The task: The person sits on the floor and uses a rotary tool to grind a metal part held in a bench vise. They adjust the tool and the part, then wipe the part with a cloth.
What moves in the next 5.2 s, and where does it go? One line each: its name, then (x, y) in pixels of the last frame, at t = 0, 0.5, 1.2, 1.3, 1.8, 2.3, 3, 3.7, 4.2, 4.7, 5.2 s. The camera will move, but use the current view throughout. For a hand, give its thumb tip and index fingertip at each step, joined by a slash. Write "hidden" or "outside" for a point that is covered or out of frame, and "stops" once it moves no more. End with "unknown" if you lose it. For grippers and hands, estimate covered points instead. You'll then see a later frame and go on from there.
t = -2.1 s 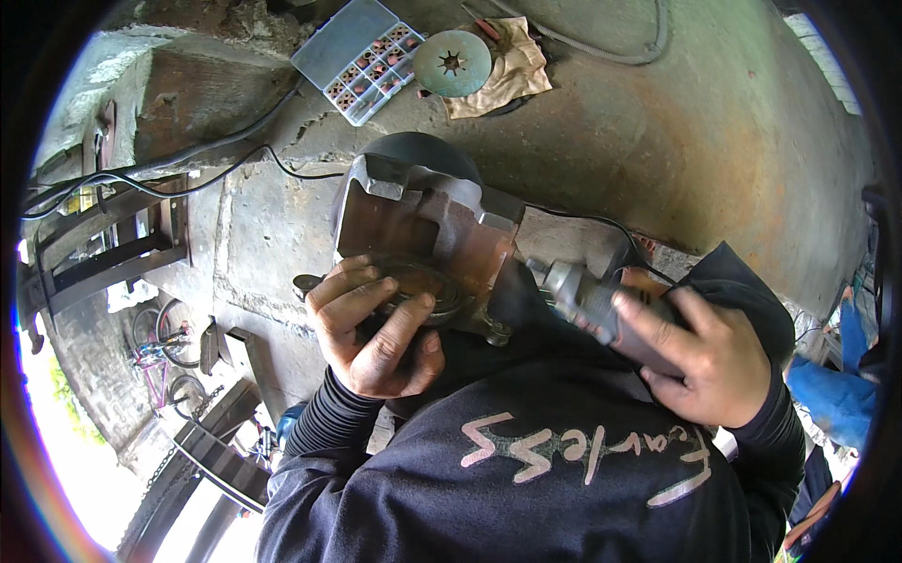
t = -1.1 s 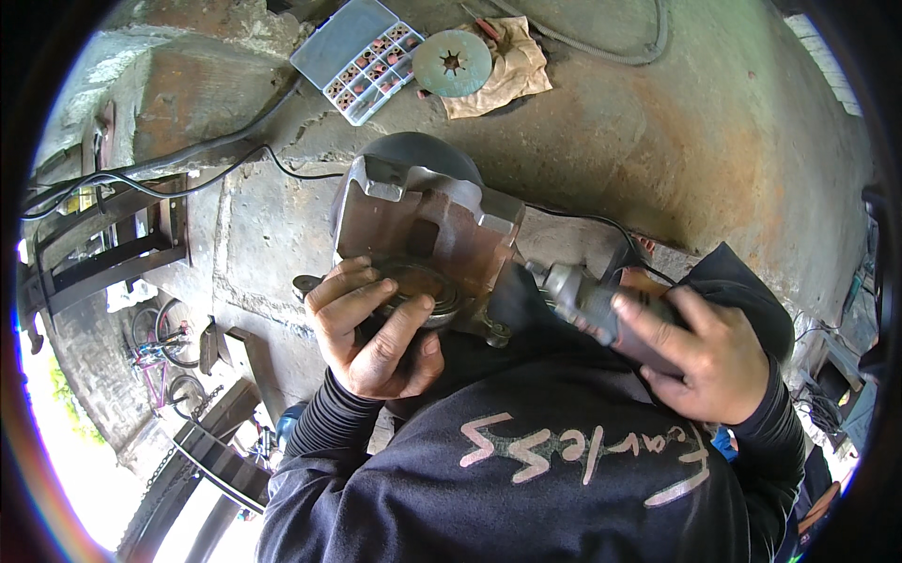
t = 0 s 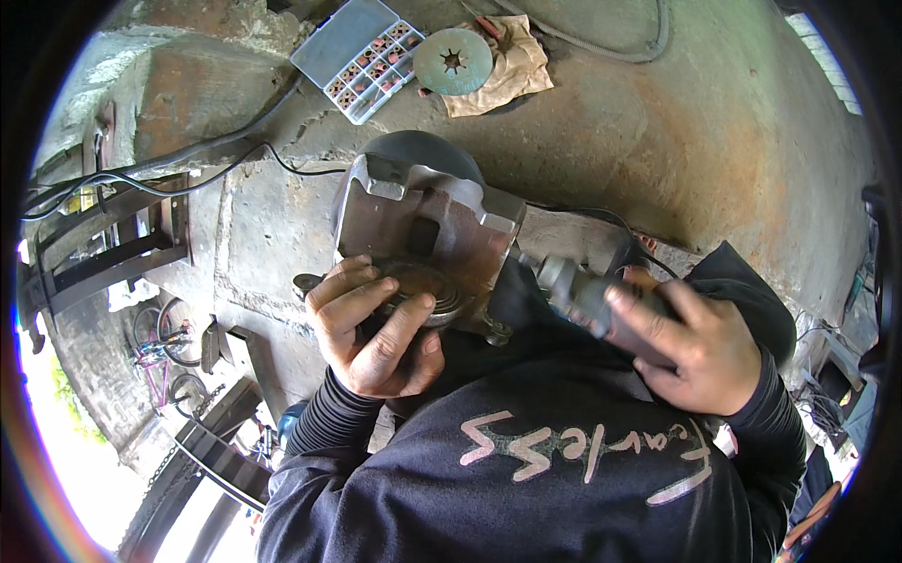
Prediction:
gray rotary tool: (619, 311) (616, 313) (623, 300) (608, 327) (608, 325) (605, 325) (615, 305) (621, 306) (628, 309) stops
right hand: (653, 369)/(613, 298) (647, 364)/(605, 299) (643, 350)/(611, 280) (642, 373)/(592, 316) (639, 365)/(592, 311) (636, 370)/(585, 320) (643, 350)/(601, 288) (646, 352)/(609, 292) (654, 377)/(619, 307) (652, 379)/(614, 312) (657, 366)/(617, 302)

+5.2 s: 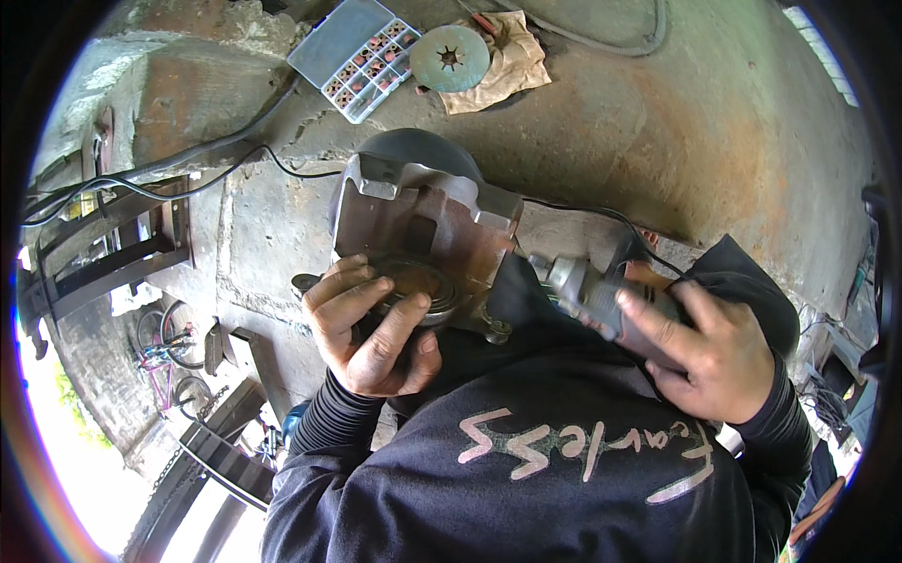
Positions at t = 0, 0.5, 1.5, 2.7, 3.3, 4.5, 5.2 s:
gray rotary tool: (629, 310) (625, 321) (619, 335) (621, 326) (622, 318) (613, 324) (603, 328)
right hand: (660, 361)/(618, 297) (658, 380)/(620, 309) (657, 395)/(614, 328) (658, 384)/(616, 313) (658, 378)/(615, 308) (649, 372)/(599, 308) (654, 381)/(597, 320)

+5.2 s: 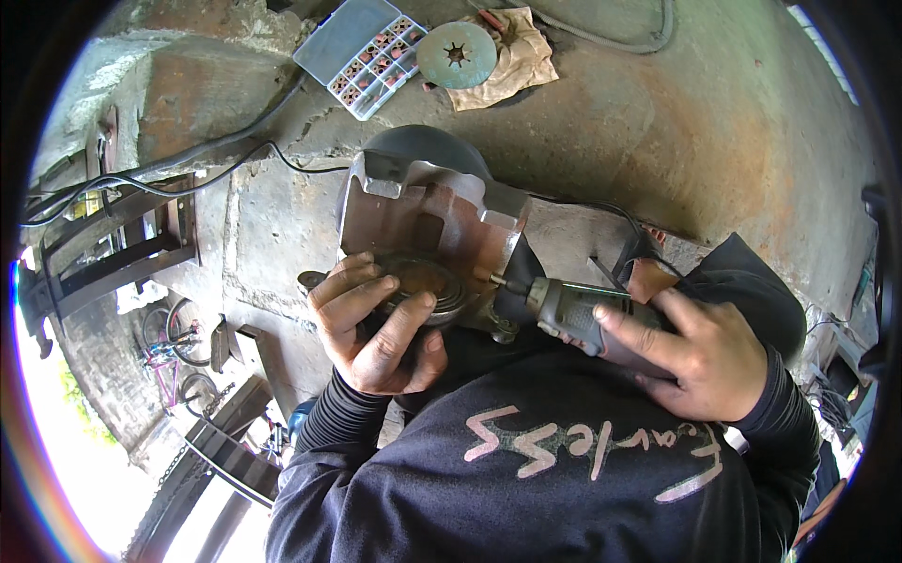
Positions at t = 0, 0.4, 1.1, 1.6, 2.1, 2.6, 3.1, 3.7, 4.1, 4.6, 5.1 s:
gray rotary tool: (612, 327) (623, 304) (625, 291) (627, 288) (642, 295) (627, 286) (645, 292) (635, 289) (619, 300) (615, 315) (618, 313)
right hand: (662, 379)/(606, 318) (659, 369)/(616, 295) (654, 345)/(613, 271) (662, 356)/(625, 276) (670, 345)/(632, 270) (667, 341)/(626, 262) (678, 354)/(641, 268) (672, 352)/(634, 272) (662, 366)/(616, 286) (653, 364)/(603, 290) (659, 372)/(611, 297)

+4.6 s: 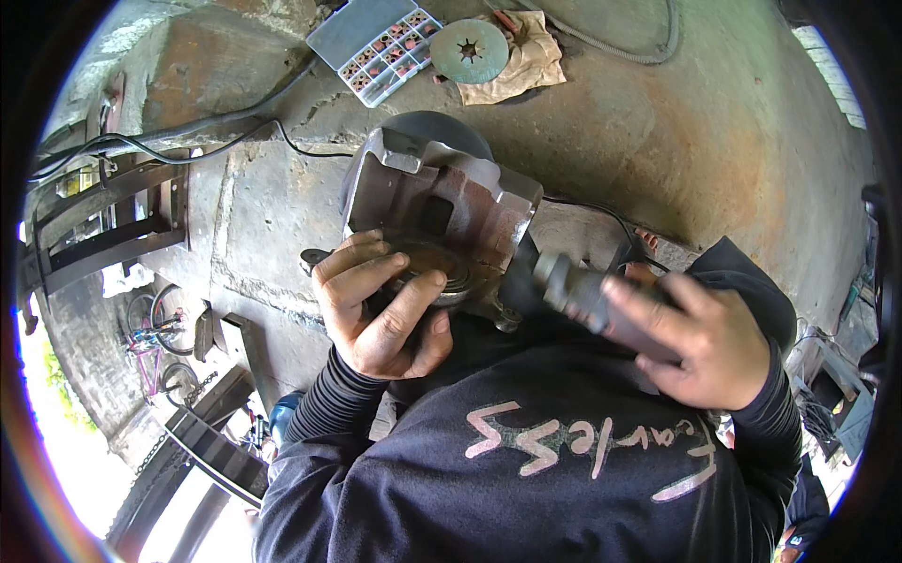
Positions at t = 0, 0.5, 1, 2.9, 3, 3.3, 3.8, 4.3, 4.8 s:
metal brake caliper: (434, 227) (434, 227) (433, 227) (430, 237) (430, 238) (427, 232) (423, 234) (415, 299) (823, 150)
gray rotary tool: (617, 305) (620, 304) (617, 304) (612, 323) (619, 310) (622, 308) (643, 310) (787, 316) (741, 220)
left hand: (440, 311)/(436, 274) (438, 311)/(436, 277) (433, 312)/(431, 279) (427, 316)/(418, 284) (427, 317)/(418, 285) (424, 311)/(417, 279) (428, 302)/(409, 263) (400, 332)/(376, 301) (751, 198)/(837, 198)
right hand: (652, 356)/(609, 278) (657, 365)/(615, 287) (658, 366)/(619, 283) (657, 392)/(613, 319) (659, 384)/(620, 308) (658, 378)/(620, 301) (667, 373)/(652, 288) (775, 384)/(784, 260) (757, 223)/(738, 194)

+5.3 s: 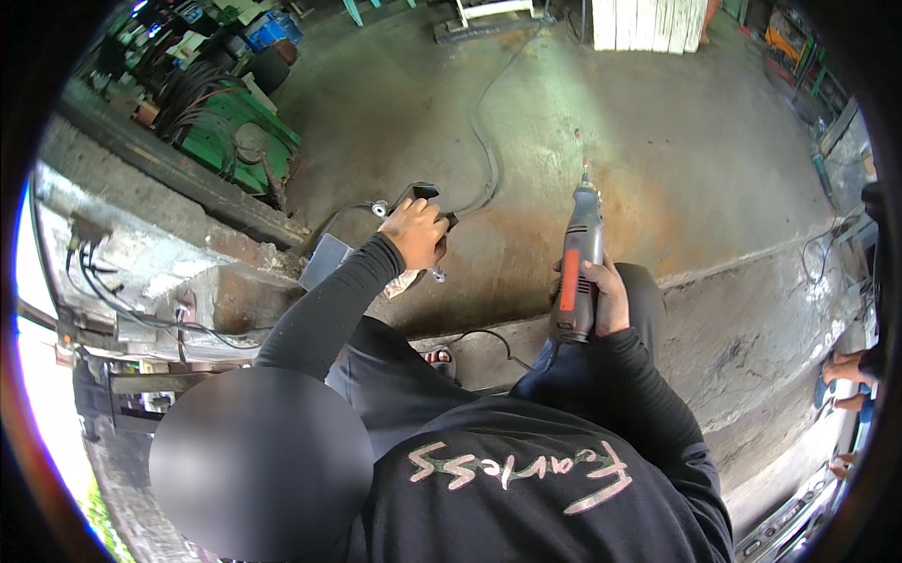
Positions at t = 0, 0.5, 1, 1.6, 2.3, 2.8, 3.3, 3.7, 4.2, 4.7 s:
metal brake caliper: (420, 218) (436, 213) (438, 190) (418, 231) (396, 299) (370, 318) stops
gray rotary tool: (578, 265) (580, 261) (573, 260) (568, 256) (536, 330) (490, 369) (487, 367) (489, 373) (489, 369) (490, 364)
left hand: (439, 245)/(436, 230) (433, 244)/(444, 226) (434, 227)/(449, 207) (411, 268)/(416, 244) (398, 326)/(394, 303) (375, 357)/(377, 334) stops
right hand: (584, 261)/(572, 245) (583, 260)/(576, 246) (574, 257)/(571, 246) (580, 252)/(560, 238) (559, 381)/(543, 302) (533, 409)/(485, 346) stops

